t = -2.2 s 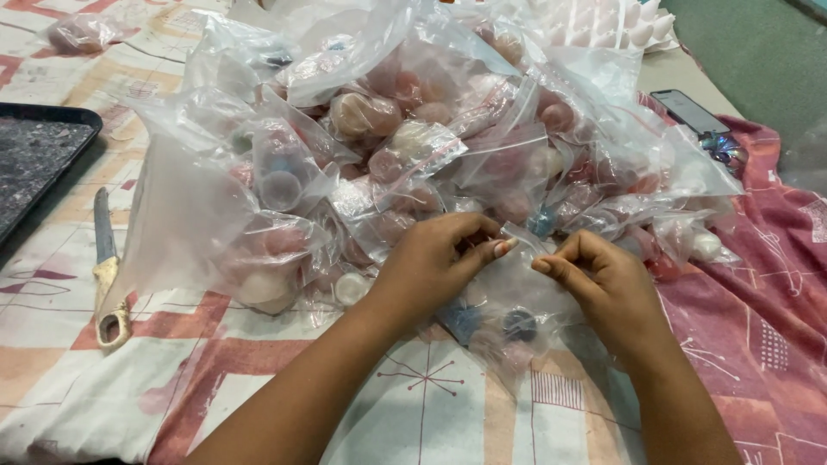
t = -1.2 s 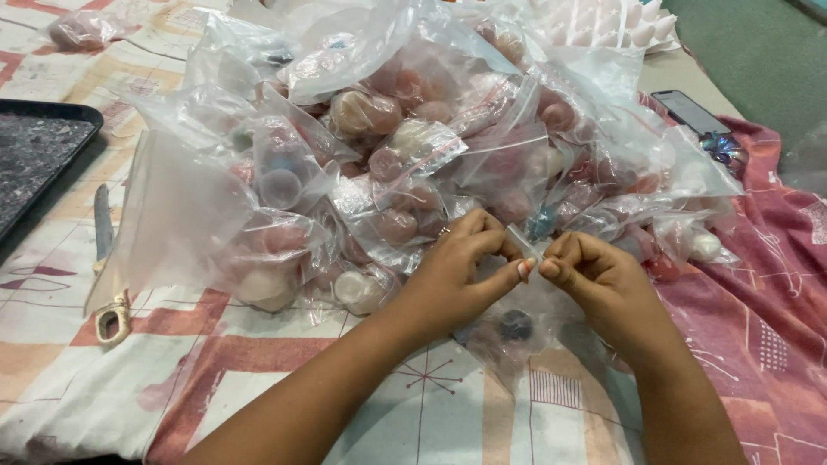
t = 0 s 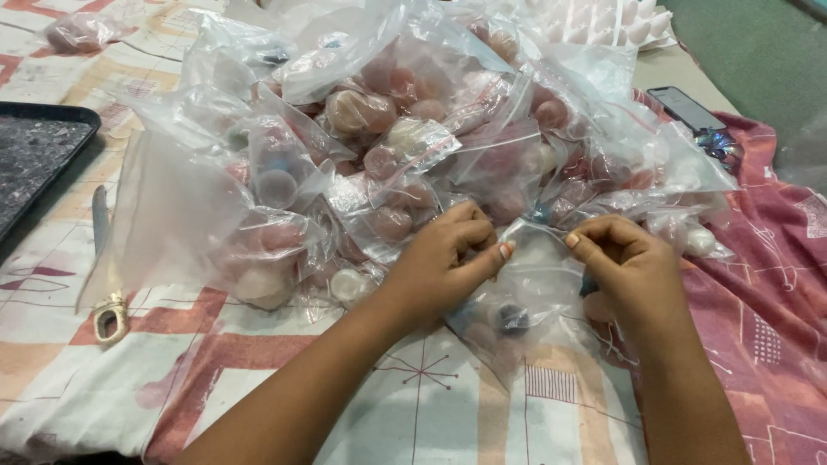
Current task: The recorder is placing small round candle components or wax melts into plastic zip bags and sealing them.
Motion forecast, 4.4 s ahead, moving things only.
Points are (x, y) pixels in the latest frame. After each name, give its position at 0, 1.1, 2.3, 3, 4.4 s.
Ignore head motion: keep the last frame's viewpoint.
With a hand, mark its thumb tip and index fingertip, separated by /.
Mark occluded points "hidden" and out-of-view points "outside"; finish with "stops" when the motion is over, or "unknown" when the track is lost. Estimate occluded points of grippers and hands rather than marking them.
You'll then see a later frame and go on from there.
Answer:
clear plastic zip bag: (519, 297) (523, 287) (505, 249) (524, 233) (529, 233)
blue cone-shaped wax piece: hidden (467, 281) (476, 209) (496, 211) (515, 335)
left hand: (510, 254)/(489, 264) (485, 210)/(491, 206) (466, 232)/(465, 203) (477, 216)/(500, 240) (474, 208)/(488, 234)
right hand: (569, 244)/(570, 243) (551, 279)/(525, 268) (523, 264)/(508, 245) (523, 243)/(525, 229) (649, 240)/(644, 232)

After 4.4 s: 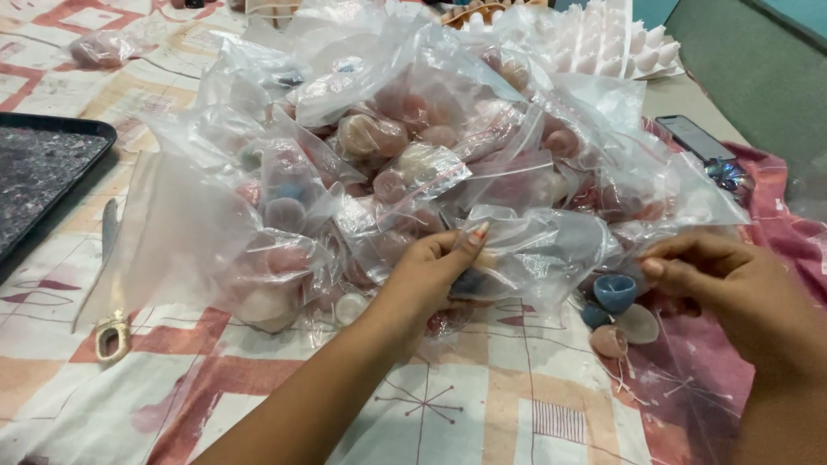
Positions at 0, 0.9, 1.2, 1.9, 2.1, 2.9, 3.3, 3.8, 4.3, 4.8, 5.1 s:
clear plastic zip bag: (536, 256) (520, 257) (529, 254) (529, 256) (526, 255) (525, 252) (525, 253) (518, 251) (521, 256) stops
peach round wax piece: (609, 341) (609, 341) (609, 341) (609, 341) (609, 341) (601, 339) (601, 333) (572, 242) (553, 247) (532, 253) (520, 244)
small yellow wax ball: hidden (525, 286) (606, 287) (577, 300) (568, 303) stops
mauve round wax piece: hidden hidden hidden (629, 279) (611, 279) (651, 311) hidden hidden hidden (594, 268) (589, 273)
pale pink wax piece: hidden hidden hidden (658, 302) (638, 301) hidden hidden hidden hidden hidden hidden
left hand: (482, 230)/(495, 256) (478, 237)/(497, 250) (468, 231)/(488, 249) (469, 232)/(489, 245) (469, 232)/(488, 242) (463, 231)/(486, 244) (464, 229)/(485, 242) (491, 248)/(490, 239) (501, 261)/(496, 242) (500, 267)/(497, 251) (508, 273)/(506, 266)
right hand: (658, 264)/(653, 255) (549, 296)/(543, 274) (622, 282)/(614, 282) (660, 249)/(611, 256) (638, 271)/(592, 262) (603, 327)/(619, 323) (597, 343)/(617, 337) (570, 274)/(571, 235) (574, 271)/(582, 228) (565, 274)/(563, 249) (565, 282)/(566, 241)

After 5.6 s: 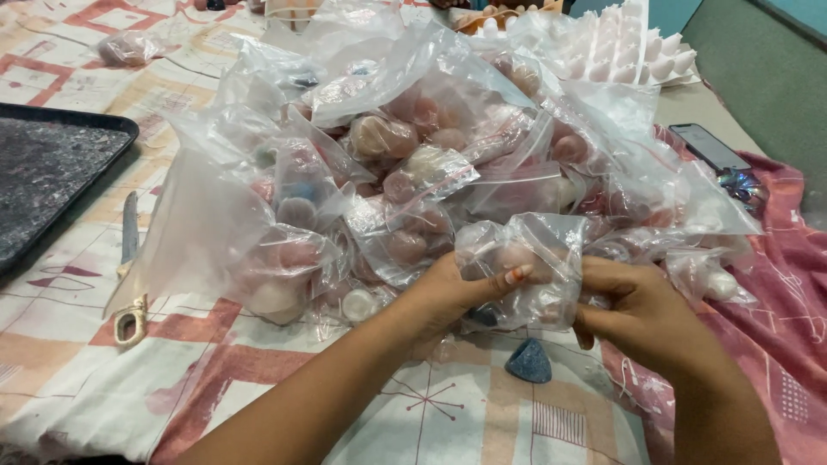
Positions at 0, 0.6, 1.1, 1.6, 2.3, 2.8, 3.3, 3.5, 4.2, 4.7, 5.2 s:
clear plastic zip bag: (522, 271) (525, 262) (534, 246) (544, 271) (536, 280) (534, 287) (520, 272) (509, 278) (496, 302) (493, 282) (495, 280)
blue cone-shaped wax piece: (529, 362) (529, 362) (529, 362) (529, 362) (529, 362) (529, 362) (529, 362) (529, 362) (529, 362) (530, 363) (595, 329)
peach round wax piece: (514, 258) (511, 274) (508, 289) hidden hidden hidden hidden (475, 306) (488, 328) (472, 324) (472, 323)
mauve round wax piece: (606, 281) (608, 281) (620, 272) (631, 263) (546, 270) hidden hidden hidden hidden hidden hidden
left hand: (520, 274)/(522, 271) (518, 268)/(523, 267) (513, 256)/(524, 272) (532, 291)/(515, 282) (533, 298)/(524, 281) (521, 273)/(528, 267) (504, 262)/(500, 226) (489, 256)/(484, 238) (513, 268)/(506, 250) (484, 218)/(485, 226) (483, 220)/(486, 226)
right hand: (562, 308)/(547, 283) (572, 282)/(567, 247) (612, 258)/(605, 241) (595, 282)/(605, 250) (570, 287)/(561, 264) (561, 303)/(562, 287) (601, 266)/(584, 232) (568, 291)/(560, 274) (556, 289)/(553, 271) (537, 361)/(532, 342) (601, 308)/(600, 295)

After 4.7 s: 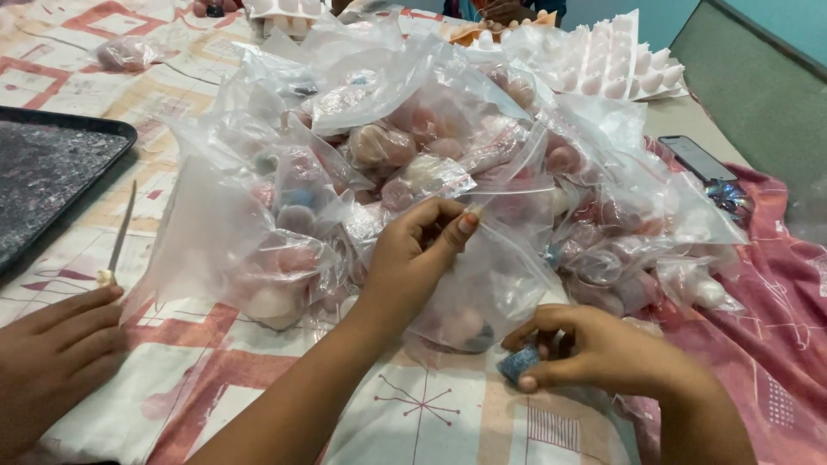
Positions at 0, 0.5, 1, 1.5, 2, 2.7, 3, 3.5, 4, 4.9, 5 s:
clear plastic zip bag: (483, 284) (486, 283) (496, 290) (492, 317) (495, 327) stops
blue cone-shaped wax piece: (519, 364) (583, 331) (583, 331) hidden hidden hidden hidden hidden hidden hidden hidden
peach round wax piece: (463, 325) (463, 324) (462, 334) (450, 349) hidden hidden hidden hidden hidden hidden hidden
left hand: (475, 222)/(476, 230) (474, 224)/(477, 229) (475, 225)/(468, 225) (495, 250)/(484, 251) (509, 271)/(499, 264) (508, 278)/(500, 271) (508, 281)/(499, 272) (507, 278)/(498, 271) (508, 274)/(496, 265) stops
right hand: (527, 363)/(522, 344) (589, 311)/(589, 298) (584, 303)/(586, 300) (542, 292)/(532, 285) (521, 288)/(517, 284) (525, 288)/(516, 288) (523, 294)/(517, 294) (522, 293)/(515, 289) (526, 293)/(521, 286) stops

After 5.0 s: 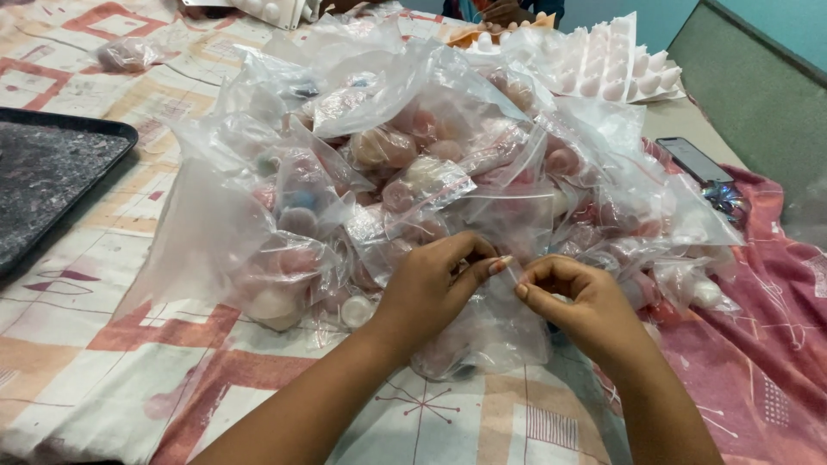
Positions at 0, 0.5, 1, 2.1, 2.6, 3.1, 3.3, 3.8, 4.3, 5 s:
left hand: (501, 269)/(488, 261) (496, 260)/(487, 252) (498, 260)/(489, 252) (516, 270)/(495, 270) (525, 281)/(500, 275) (517, 284)/(504, 278) (518, 284)/(506, 278) (519, 285)/(514, 277) (509, 269)/(485, 265) (511, 269)/(494, 264)
right hand: (521, 292)/(519, 289) (523, 294)/(520, 293) (522, 293)/(520, 292) (533, 299)/(529, 299) (538, 302)/(535, 301) (535, 300)/(526, 301) (535, 299)/(525, 295) (527, 298)/(522, 295) (525, 296)/(526, 293) (519, 286)/(518, 284)

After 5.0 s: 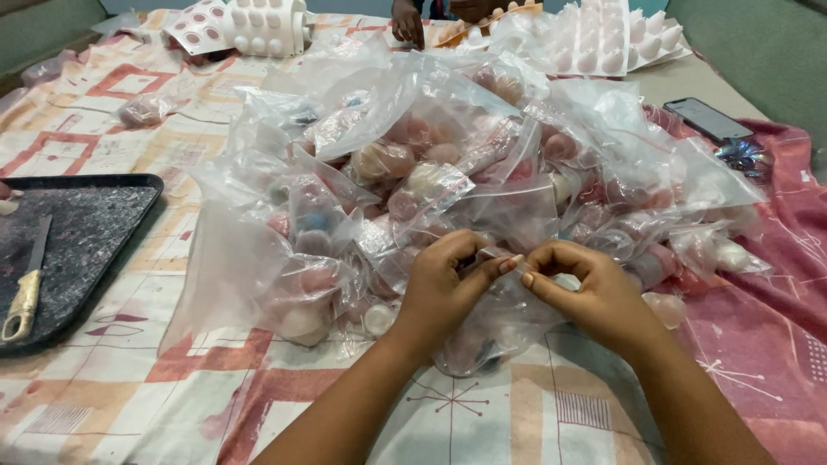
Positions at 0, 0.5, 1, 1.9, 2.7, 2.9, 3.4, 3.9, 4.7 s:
right hand: (526, 281)/(526, 279) (527, 275)/(525, 270) (533, 277)/(532, 277) (538, 283)/(534, 284) (548, 287)/(544, 289) (556, 289)/(547, 287) (540, 286)/(535, 283) (536, 281)/(532, 278) (533, 280)/(529, 279)

